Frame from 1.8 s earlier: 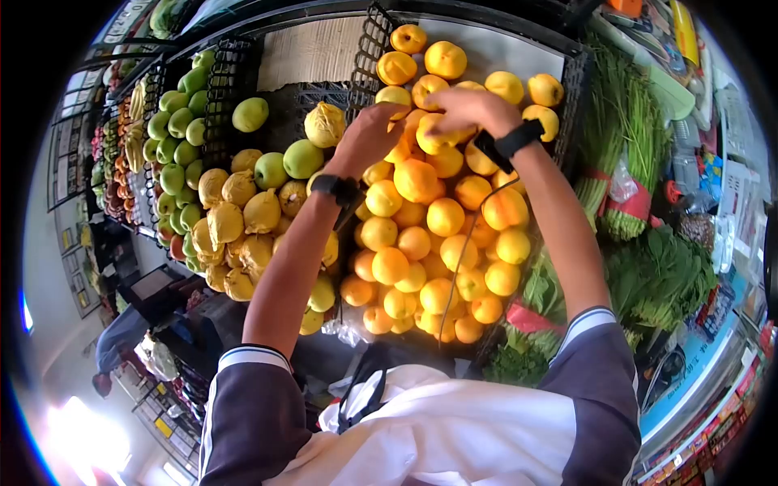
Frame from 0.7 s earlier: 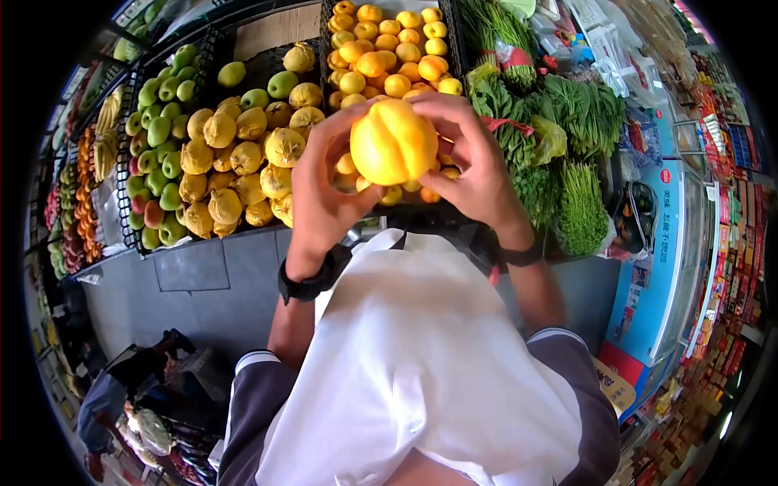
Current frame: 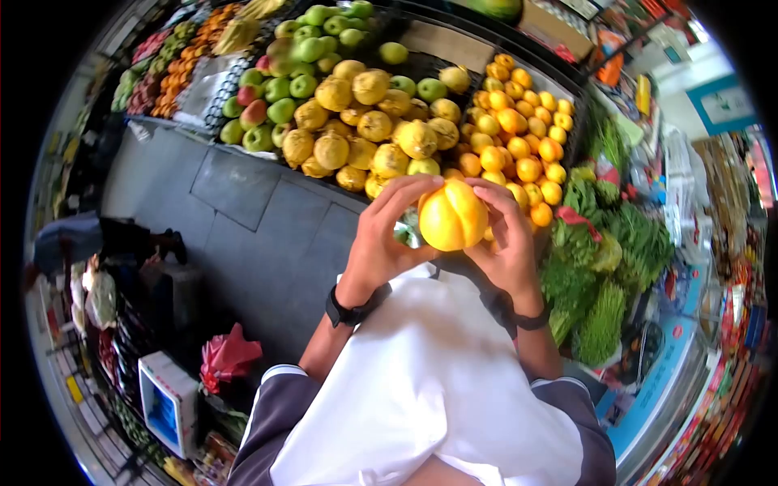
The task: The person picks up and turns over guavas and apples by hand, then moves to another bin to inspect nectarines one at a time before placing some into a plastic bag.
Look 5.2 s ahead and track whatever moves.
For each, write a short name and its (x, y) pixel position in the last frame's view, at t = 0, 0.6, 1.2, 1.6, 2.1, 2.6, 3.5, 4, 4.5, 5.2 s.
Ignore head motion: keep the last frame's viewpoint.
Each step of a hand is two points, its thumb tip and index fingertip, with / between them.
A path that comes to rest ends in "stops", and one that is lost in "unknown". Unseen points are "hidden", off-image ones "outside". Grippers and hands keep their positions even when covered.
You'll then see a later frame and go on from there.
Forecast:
yellow nectarine with a deep crease: (452, 215) (397, 212) (402, 173) (512, 121) (557, 83) (539, 87) stops
orange-yellow nectarine: (509, 120) (509, 120) (509, 120) (509, 120) (509, 120) (509, 120) (509, 119) (528, 168) (495, 194) (515, 194)
left hand: (437, 243)/(441, 184) (400, 254)/(368, 185) (414, 198)/(392, 162) (499, 114)/(502, 134) (559, 97)/(546, 97) (525, 113)/(526, 103) (517, 147)/(517, 136) (528, 192)/(527, 143) (469, 166)/(495, 172) (509, 207)/(506, 175)
right hand: (461, 236)/(475, 189) (419, 233)/(421, 176) (418, 189)/(422, 146) (525, 131)/(526, 112) (554, 80)/(561, 85) (538, 91)/(542, 81) (505, 122)/(516, 113) (537, 174)/(534, 162) (490, 225)/(535, 185) (504, 213)/(541, 183)

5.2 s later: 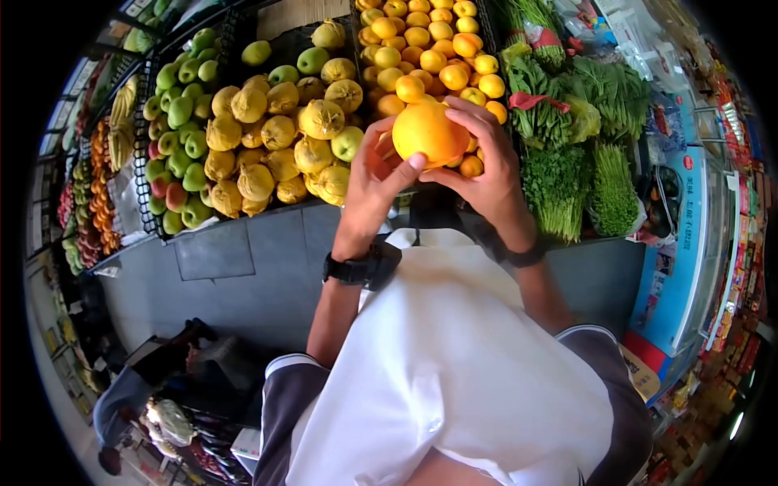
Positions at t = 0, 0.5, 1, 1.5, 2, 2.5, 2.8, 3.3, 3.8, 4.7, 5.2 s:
orange-yellow nectarine: (430, 134) (470, 2) outside outside hidden hidden hidden hidden hidden hidden hidden
left hand: (426, 159)/(407, 120) (478, 5)/outside outside outside (440, 18)/(439, 7) (544, 217)/(621, 77) outside outside outside (454, 122)/(446, 112) (461, 126)/(452, 115)
right hand: (429, 164)/(448, 110) (477, 6)/outside outside outside (596, 0)/outside (731, 242)/(729, 243) (688, 424)/(686, 432) outside (703, 359)/(725, 347) (465, 114)/(453, 94) (456, 107)/(462, 80)

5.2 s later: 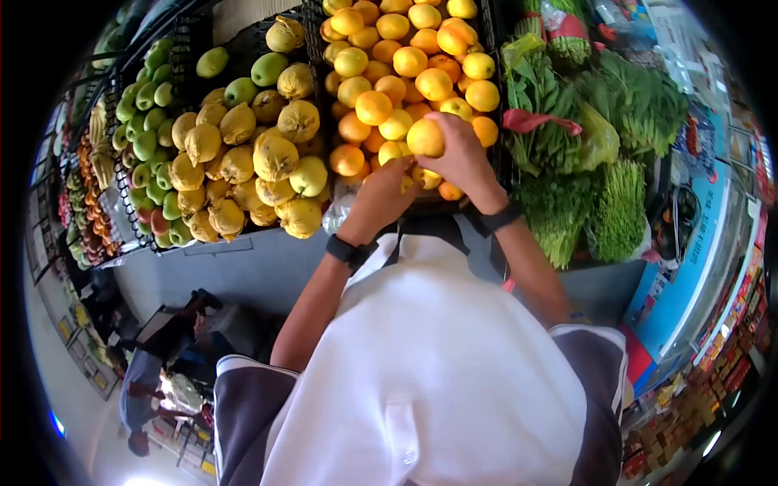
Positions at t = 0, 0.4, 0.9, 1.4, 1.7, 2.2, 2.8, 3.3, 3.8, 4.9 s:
yellow nectarine with a red patch: (425, 137) (380, 250) (323, 340) (323, 268) (355, 24) outside outside stops
yellow nectarine: (346, 21) (346, 21) (346, 21) (346, 21) (346, 21) (346, 21) (346, 21) (342, 18) outside (322, 214)
left hand: (420, 181)/(413, 160) (361, 327)/(355, 268) (309, 366)/(273, 377) (309, 343)/(285, 261) (320, 37)/(324, 31) outside outside (337, 57)/(329, 53) outside (179, 261)/(344, 132)
right hand: (416, 154)/(427, 116) (388, 307)/(392, 251) (306, 406)/(305, 369) (311, 359)/(308, 270) (338, 18)/(370, 9) outside outside (342, 29)/(348, 1) outside (374, 329)/(446, 221)

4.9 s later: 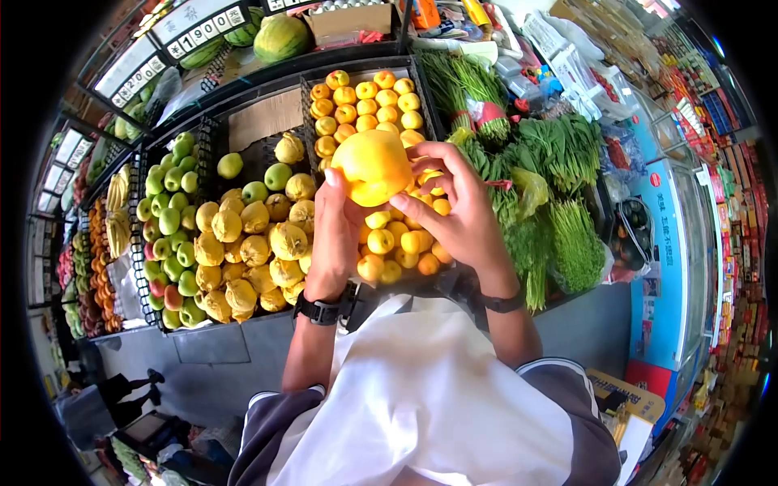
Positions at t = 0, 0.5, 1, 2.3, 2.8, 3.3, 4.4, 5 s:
yellow nectarine: (371, 168) (378, 120) (358, 71) stops
golden nectarine: (362, 204) (362, 204) (362, 204) (362, 204) (362, 204) (362, 202) (373, 219) (394, 150)
left hand: (318, 168)/(374, 151) (369, 126)/(358, 122) (360, 80)/(353, 71) (344, 166)/(341, 155) (314, 141)/(315, 129) (336, 43)/(340, 36) (360, 230)/(366, 211) (386, 177)/(374, 131)
right hand: (393, 200)/(410, 155) (376, 127)/(386, 110) (356, 68)/(369, 66) (381, 88)/(383, 76) (352, 178)/(354, 166) (360, 212)/(357, 185) (402, 233)/(396, 224) (390, 157)/(401, 126)

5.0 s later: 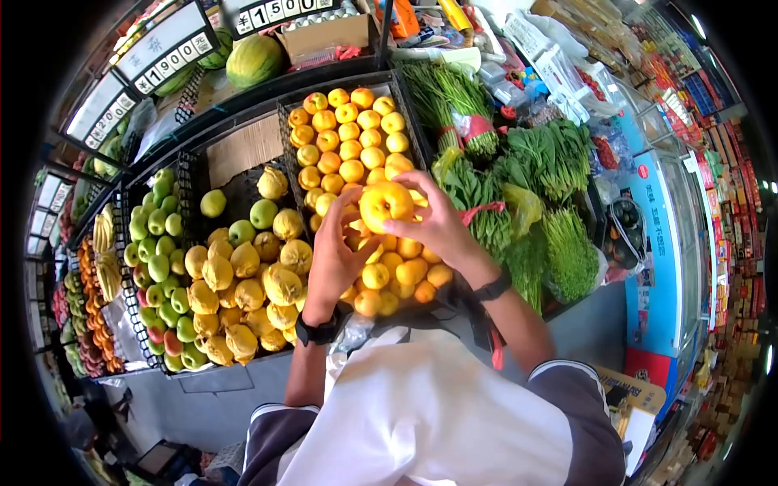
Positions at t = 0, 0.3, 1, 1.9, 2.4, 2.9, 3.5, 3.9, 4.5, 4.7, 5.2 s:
golden nectarine: (387, 207) (382, 110) (379, 88) (383, 91) (383, 91) (383, 91) (383, 91) hidden hidden hidden hidden
orange nectarine with a crease: (399, 166) (399, 166) (399, 166) (394, 170) (386, 264) (358, 353) (360, 368) (389, 355) (447, 276) (451, 274) (453, 298)
small orange nectarine: hidden hidden hidden hidden hidden hidden hidden hidden (372, 297) (367, 294) (353, 335)
crumpled clear plastic bag: (356, 330) (356, 330) (356, 330) (356, 330) (356, 330) (356, 330) (356, 330) (356, 330) (356, 323) (356, 321) (356, 315)
left hand: (381, 240)/(364, 191) (380, 131)/(365, 104) (367, 106)/(362, 89) (403, 236)/(398, 223) (393, 322)/(369, 286) (362, 370)/(356, 347) (355, 394)/(339, 373) (381, 383)/(370, 360) (380, 311)/(367, 288) (376, 303)/(358, 285) (364, 345)/(346, 324)
right hand: (384, 224)/(393, 181) (381, 122)/(382, 93) (380, 80)/(379, 83) (392, 182)/(387, 164) (389, 279)/(390, 237) (382, 382)/(376, 338) (372, 394)/(359, 363) (393, 375)/(387, 341) (449, 291)/(454, 263) (452, 286)/(458, 260) (451, 310)/(462, 289)

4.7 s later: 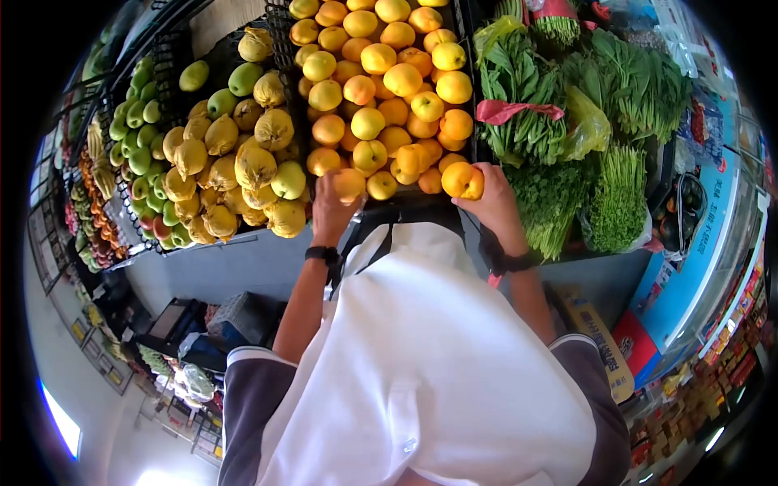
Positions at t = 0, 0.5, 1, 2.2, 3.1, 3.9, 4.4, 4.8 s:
orange nectarine with a crease: (462, 181) (458, 211) (403, 232) (460, 239) (446, 221) (401, 196) (411, 198) (408, 200)
small orange nectarine: (348, 185) (324, 232) (333, 255) (259, 263) (184, 228) (315, 233) (333, 201) (332, 198)
crumpled clear plastic bag: (337, 203) (341, 198) hidden (162, 152) stops
crumpled clear plastic bag: hidden hidden (337, 229) (306, 237) (163, 205) (179, 209) stops
left hand: (358, 195)/(338, 172) (336, 245)/(317, 219) (339, 266)/(327, 244) (268, 271)/(256, 250) (201, 230)/(173, 220) (327, 248)/(310, 219) (330, 204)/(336, 188) (330, 205)/(331, 189)
right hand: (457, 199)/(475, 168) (450, 226)/(472, 204) (400, 248)/(415, 218) (445, 253)/(476, 232) (434, 235)/(461, 211) (396, 213)/(408, 180) (417, 209)/(414, 183) (417, 208)/(410, 185)

